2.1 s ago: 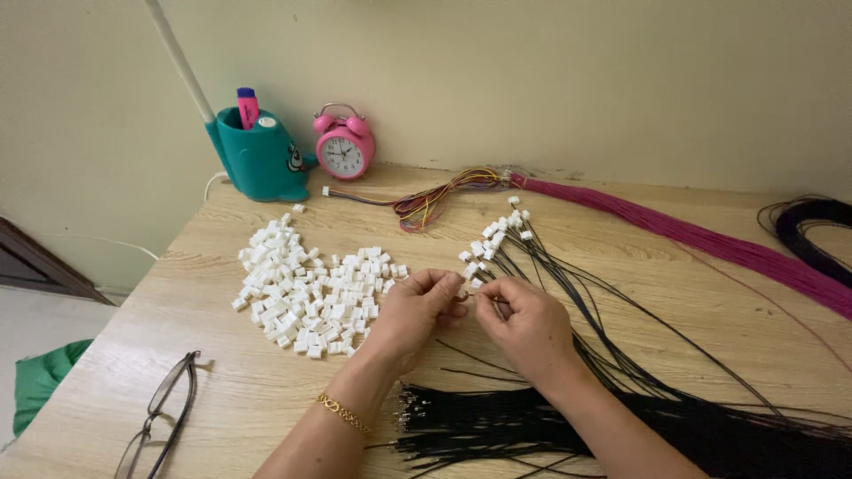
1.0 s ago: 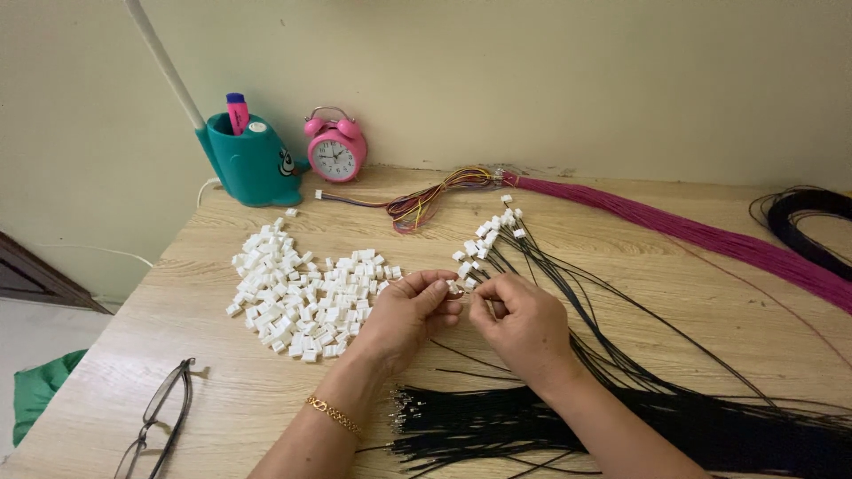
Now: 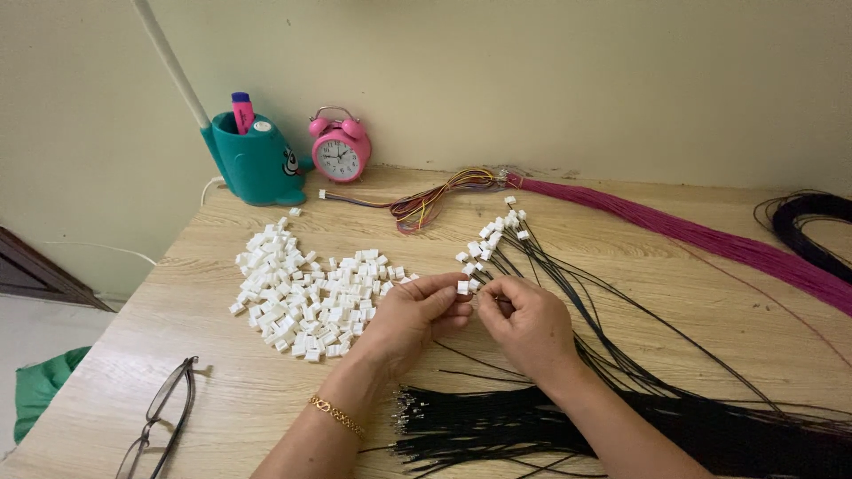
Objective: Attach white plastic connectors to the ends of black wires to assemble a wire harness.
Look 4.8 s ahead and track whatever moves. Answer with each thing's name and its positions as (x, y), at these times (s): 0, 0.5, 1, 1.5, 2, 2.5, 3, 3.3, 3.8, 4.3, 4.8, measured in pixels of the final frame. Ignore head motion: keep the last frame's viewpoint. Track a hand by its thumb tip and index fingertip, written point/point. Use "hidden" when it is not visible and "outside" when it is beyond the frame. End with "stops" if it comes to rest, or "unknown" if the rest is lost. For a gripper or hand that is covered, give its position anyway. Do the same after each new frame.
white plastic connector: (463, 287) (464, 288) (463, 285) (450, 290) (448, 294) (454, 302) (462, 296) (467, 292) (448, 291) stops
black wire: (497, 301) (494, 301) (491, 299) (485, 308) (469, 306) (484, 314) (490, 312) (493, 304) (466, 300) stops
black wire: (479, 361) (479, 361) (479, 361) (456, 359) (465, 315) (466, 314) (478, 312) (483, 303) (462, 307) stops
left hand: (452, 289)/(463, 279) (461, 293)/(464, 279) (461, 291)/(461, 277) (446, 294)/(451, 277) (438, 302)/(442, 293) (449, 307)/(454, 299) (460, 305)/(464, 296) (464, 297)/(464, 288) (379, 296)/(381, 286) (417, 283)/(416, 274) (451, 303)/(441, 297)
right hand: (483, 297)/(482, 302) (475, 296)/(476, 302) (473, 297)/(472, 296) (470, 369)/(478, 369) (477, 322)/(484, 329) (472, 319)/(464, 321) (465, 313)/(461, 309) (474, 298)/(467, 300) (468, 310)/(465, 307) (462, 319)/(458, 313) (466, 309)/(462, 312)

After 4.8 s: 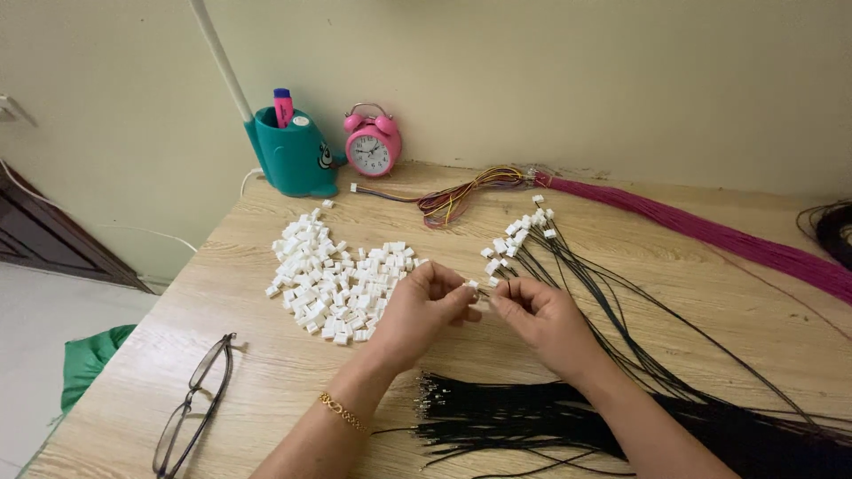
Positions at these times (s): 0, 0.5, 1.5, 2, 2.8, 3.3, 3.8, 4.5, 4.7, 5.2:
white plastic connector: hidden (477, 299) (476, 297) (475, 295) (477, 296) (477, 295) (480, 296) (501, 277) stops
black wire: (487, 299) (494, 298) (509, 304) (509, 304) (504, 307) (505, 307) (504, 306) hidden hidden hidden
left hand: (477, 293)/(467, 287) (474, 296)/(482, 284) (470, 298)/(476, 284) (469, 296)/(475, 286) (475, 296)/(475, 286) (476, 298)/(481, 289) (478, 299)/(483, 291) (432, 265)/(437, 256) (433, 286)/(434, 274) (429, 276)/(430, 272)

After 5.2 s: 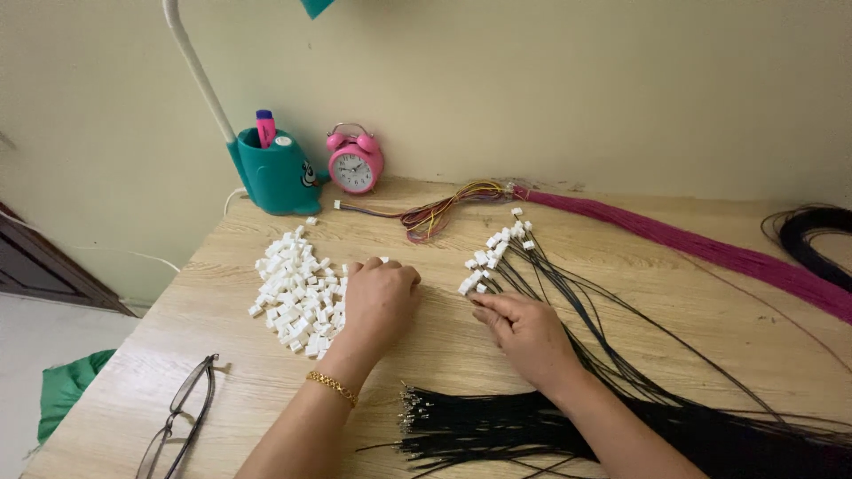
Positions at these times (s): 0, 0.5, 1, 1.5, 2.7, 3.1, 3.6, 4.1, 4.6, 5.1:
black wire: (477, 302) (475, 307) (478, 304) (485, 319) stops
left hand: (413, 288)/(414, 285) (411, 293)/(415, 283) (428, 285)/(428, 284) (450, 305)/(462, 296) (460, 303)/(466, 296) (465, 313)/(470, 303) (455, 308)/(462, 299) (460, 311)/(465, 300) stops
right hand: (480, 310)/(467, 299) (481, 313)/(471, 302) (477, 312)/(472, 308) (475, 321)/(476, 331) (470, 321)/(464, 324) (474, 315)/(466, 318) (477, 321)/(480, 328) stops

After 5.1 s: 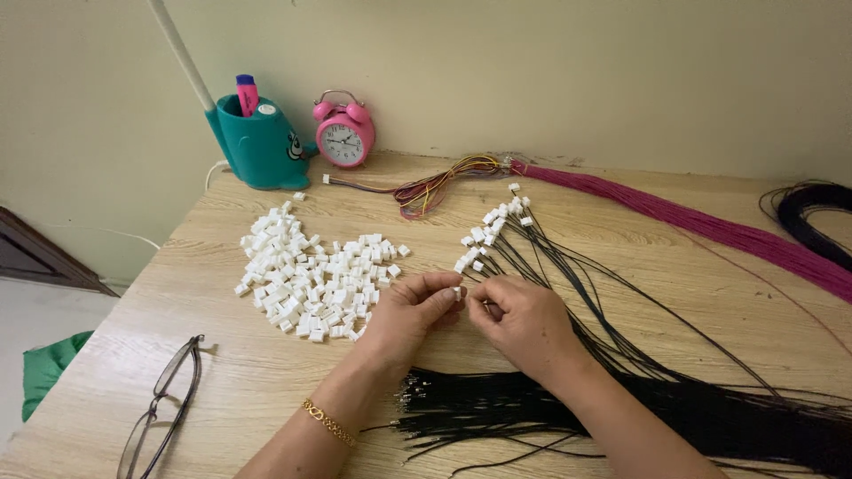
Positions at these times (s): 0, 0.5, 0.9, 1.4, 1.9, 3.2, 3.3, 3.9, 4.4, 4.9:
white plastic connector: (458, 293) (463, 293) (473, 272) (467, 276) (467, 276) hidden hidden hidden hidden hidden
black wire: (485, 302) (480, 298) (491, 283) (505, 300) hidden hidden hidden hidden hidden hidden
small bunch of black wires: hidden hidden hidden (442, 384) (447, 335) (484, 292) (483, 292) (482, 292) (490, 283) (494, 281)
left hand: (455, 293)/(459, 278) (460, 294)/(462, 280) (386, 260)/(395, 247) (404, 276)/(409, 261) (432, 268)/(459, 271) (405, 252)/(400, 250) (410, 257)/(409, 247) (448, 288)/(451, 284) (442, 282)/(453, 276) (451, 289)/(453, 285)
right hand: (468, 303)/(471, 307) (470, 297)/(468, 300) (493, 286)/(486, 273) (449, 392)/(461, 381) (458, 345)/(455, 343) (469, 307)/(469, 302) (470, 306)/(469, 302) (469, 303)/(469, 300) (469, 288)/(468, 296) (473, 283)/(475, 296)

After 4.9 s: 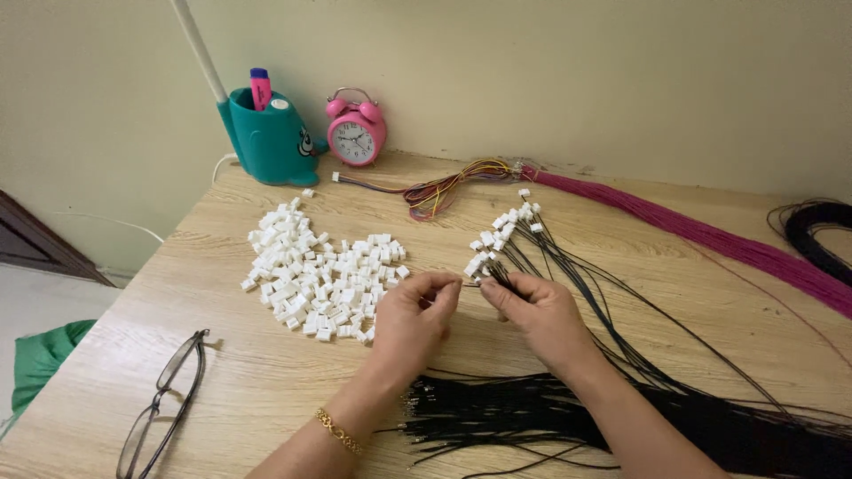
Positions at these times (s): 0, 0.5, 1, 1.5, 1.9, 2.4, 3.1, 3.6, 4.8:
small bunch of black wires: (506, 282) (513, 285) (510, 288) (510, 288) (507, 288) (501, 291) (478, 303) (498, 302) (506, 294)
left hand: (462, 289)/(463, 285) (456, 287)/(465, 279) (452, 294)/(458, 278) (453, 295)/(459, 279) (454, 294)/(462, 278) (461, 292)/(468, 282) (448, 281)/(448, 258) (410, 274)/(406, 272) (458, 281)/(456, 271)
right hand: (485, 284)/(486, 297) (481, 291)/(484, 292) (480, 295)/(484, 293) (479, 299)/(487, 299) (481, 300)/(489, 303) (476, 300)/(478, 302) (468, 318)/(465, 295) (482, 302)/(479, 291) (477, 295)/(481, 296)

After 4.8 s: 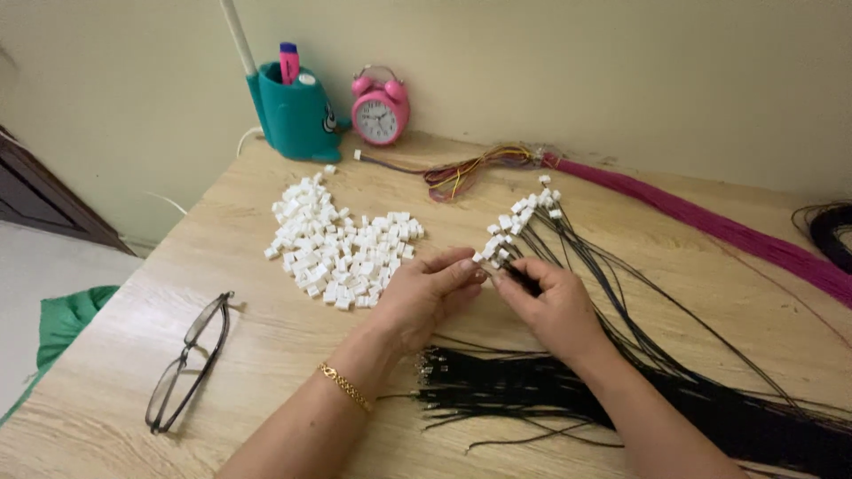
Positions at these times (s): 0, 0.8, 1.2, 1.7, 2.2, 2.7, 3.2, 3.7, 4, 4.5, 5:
small bunch of black wires: (522, 278) (527, 272) (524, 275) (521, 277) (516, 275) (514, 278) (512, 279) (493, 279) (495, 275) (504, 267) (516, 272)
left hand: (474, 262)/(472, 254) (464, 261)/(473, 250) (468, 271)/(472, 262) (473, 280)/(480, 263) (474, 281)/(479, 263) (475, 282)/(479, 264) (478, 281)/(483, 265) (462, 263)/(463, 245) (406, 215)/(414, 203) (419, 228)/(418, 227) (478, 275)/(481, 257)

